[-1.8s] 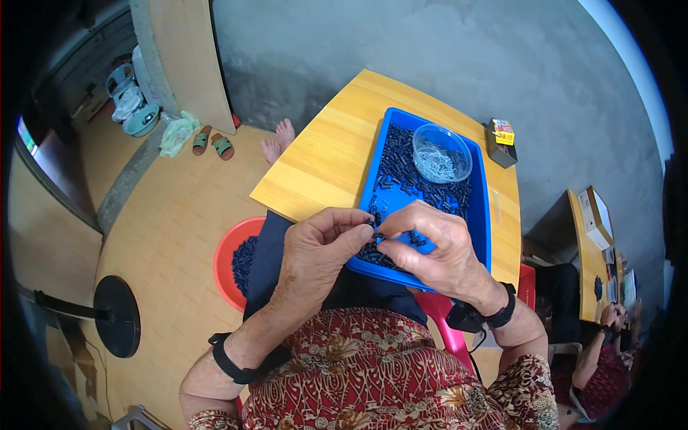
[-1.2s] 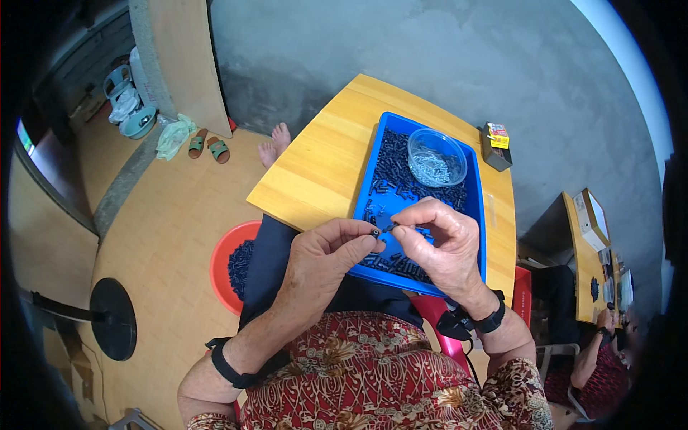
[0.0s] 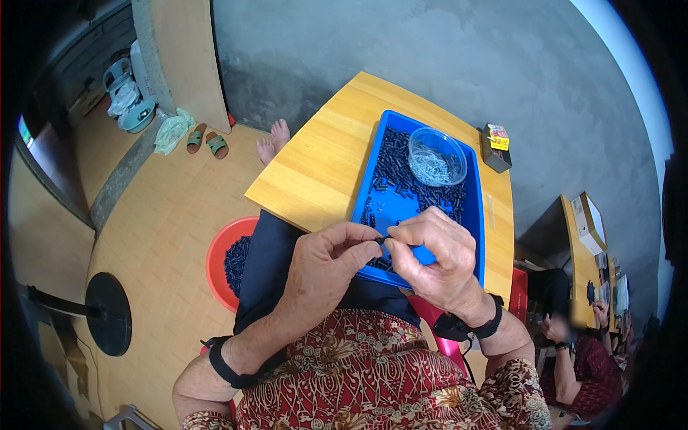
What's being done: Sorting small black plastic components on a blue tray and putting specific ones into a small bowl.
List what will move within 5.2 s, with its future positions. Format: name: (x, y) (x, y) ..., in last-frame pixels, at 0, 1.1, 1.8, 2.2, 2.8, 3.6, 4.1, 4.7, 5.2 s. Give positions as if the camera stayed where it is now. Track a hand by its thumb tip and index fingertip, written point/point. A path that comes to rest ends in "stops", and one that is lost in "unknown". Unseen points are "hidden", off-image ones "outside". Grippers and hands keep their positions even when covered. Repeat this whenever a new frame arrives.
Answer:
small black plastic clip piece: (380, 241) (378, 231) (382, 231) (395, 221) (392, 216) (388, 216) (389, 226) stops
small black plastic clip piece: (386, 238) (382, 226) (386, 226) (398, 216) (396, 208) (391, 214) (392, 224) hidden hidden
left hand: (374, 246)/(376, 240) (371, 239)/(377, 229) (373, 226)/(382, 223) (388, 224)/(395, 224) (388, 222)/(395, 222) (384, 227)/(390, 224) (383, 221)/(391, 221) (385, 232)/(390, 233) (388, 231)/(394, 236)
right hand: (394, 243)/(400, 241) (386, 246)/(389, 211) (380, 242)/(391, 211) (390, 233)/(403, 205) (396, 231)/(406, 195) (389, 231)/(399, 207) (388, 235)/(401, 209) (390, 232)/(400, 223) (386, 235)/(398, 224)

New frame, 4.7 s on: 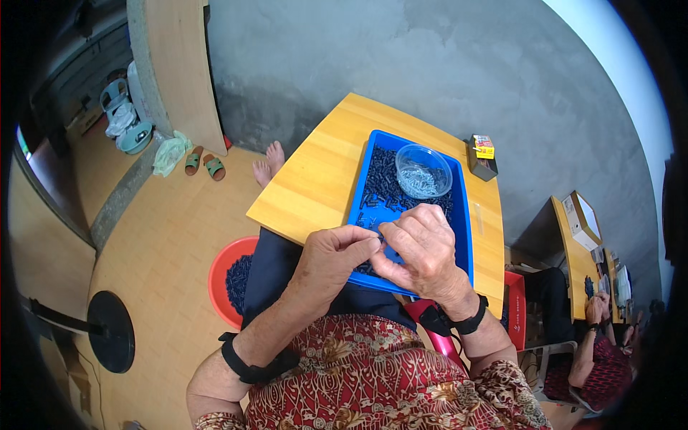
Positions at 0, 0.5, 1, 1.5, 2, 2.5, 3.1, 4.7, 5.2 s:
left hand: (376, 243)/(381, 243) (378, 241)/(384, 246) (377, 239)/(388, 249) (376, 248)/(385, 257) (376, 230)/(387, 246) (370, 235)/(375, 236) (216, 232)/(217, 229) (368, 243)/(374, 242) (378, 245)/(382, 244)
right hand: (380, 242)/(388, 233) (377, 246)/(387, 234) (383, 244)/(392, 234) (379, 250)/(387, 246) (379, 245)/(394, 234) (373, 251)/(381, 222) (410, 235)/(407, 220) (419, 232)/(413, 222) (402, 246)/(405, 235)

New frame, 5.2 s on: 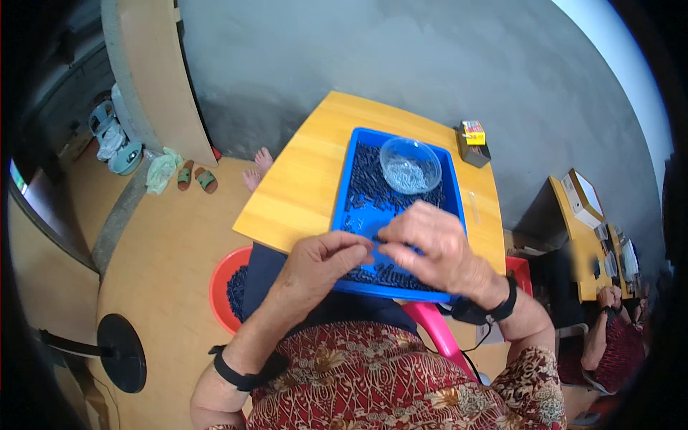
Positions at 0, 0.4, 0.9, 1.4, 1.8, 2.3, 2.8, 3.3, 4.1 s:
small black plastic clip piece: (370, 249) (361, 254) (351, 259) (340, 264) (340, 262) (349, 258) (359, 259) (361, 256) hidden
left hand: (362, 252)/(368, 249) (340, 249)/(345, 244) (335, 257)/(339, 251) (333, 255)/(333, 243) (334, 253)/(336, 240) (341, 256)/(344, 247) (350, 255)/(356, 252) (356, 257)/(362, 252) (354, 263)/(358, 257)
right hand: (387, 250)/(388, 239) (359, 271)/(360, 254) (348, 271)/(351, 251) (347, 272)/(349, 253) (346, 274)/(350, 256) (357, 267)/(358, 254) (359, 266)/(366, 253) (361, 267)/(366, 252) (359, 272)/(362, 258)

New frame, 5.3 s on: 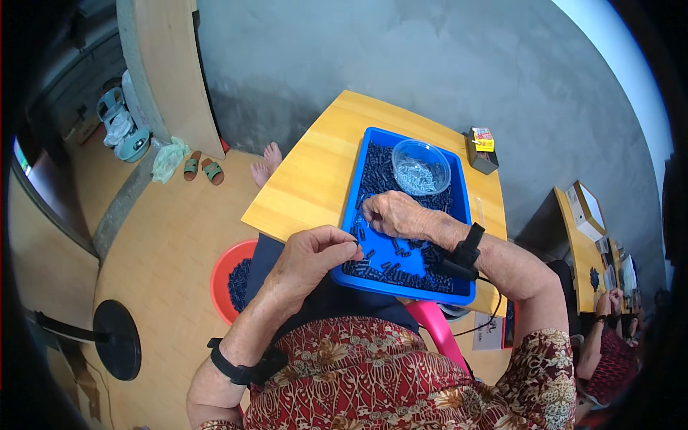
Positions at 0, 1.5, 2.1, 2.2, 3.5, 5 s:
right hand: (375, 223)/(373, 219) (378, 205)/(383, 199) (399, 209)/(396, 204) (399, 209)/(395, 203) (381, 212)/(375, 206) (377, 244)/(374, 241)

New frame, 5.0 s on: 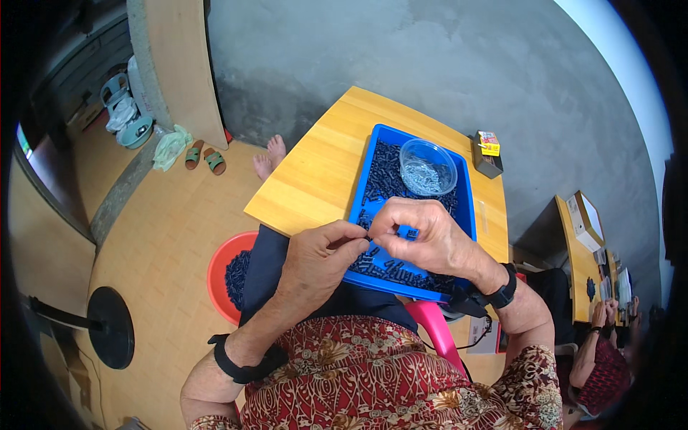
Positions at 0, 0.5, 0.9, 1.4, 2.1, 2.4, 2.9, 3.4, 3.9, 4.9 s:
right hand: (383, 239)/(381, 237) (377, 240)/(381, 234) (380, 247)/(380, 244) (374, 250)/(381, 233) (371, 251)/(379, 241) (372, 249)/(383, 237) (369, 253)/(378, 237) (372, 256)/(377, 243) (438, 219)/(438, 212) (423, 229)/(422, 222)

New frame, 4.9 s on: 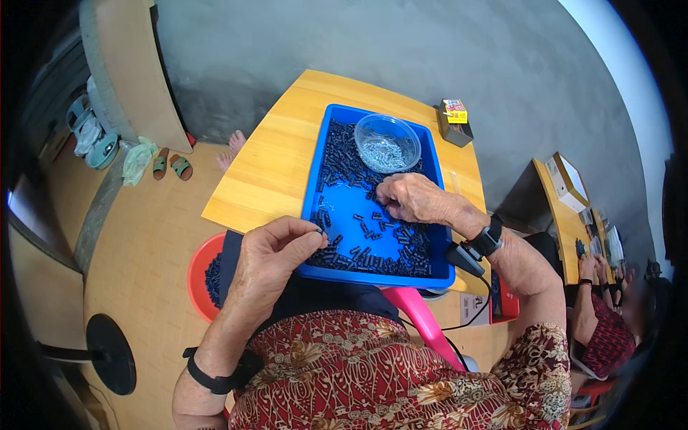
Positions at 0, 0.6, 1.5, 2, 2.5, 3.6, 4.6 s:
small black plastic clip piece: (320, 231) (327, 224) (310, 213) (311, 213) (315, 215) (337, 229) (337, 229)
small black plastic clip piece: hidden (335, 239) (320, 227) (324, 228) (334, 223) (346, 222) (345, 222)
left hand: (318, 237)/(322, 234) (324, 232)/(328, 223) (311, 224)/(311, 215) (311, 223)/(312, 214) (314, 225)/(319, 217) (333, 239)/(334, 227) (333, 241)/(335, 231)
right hand: (390, 209)/(388, 202) (346, 245)/(349, 238) (327, 233)/(326, 224) (326, 239)/(331, 228) (340, 229)/(341, 220) (353, 228)/(352, 219) (353, 227)/(353, 220)

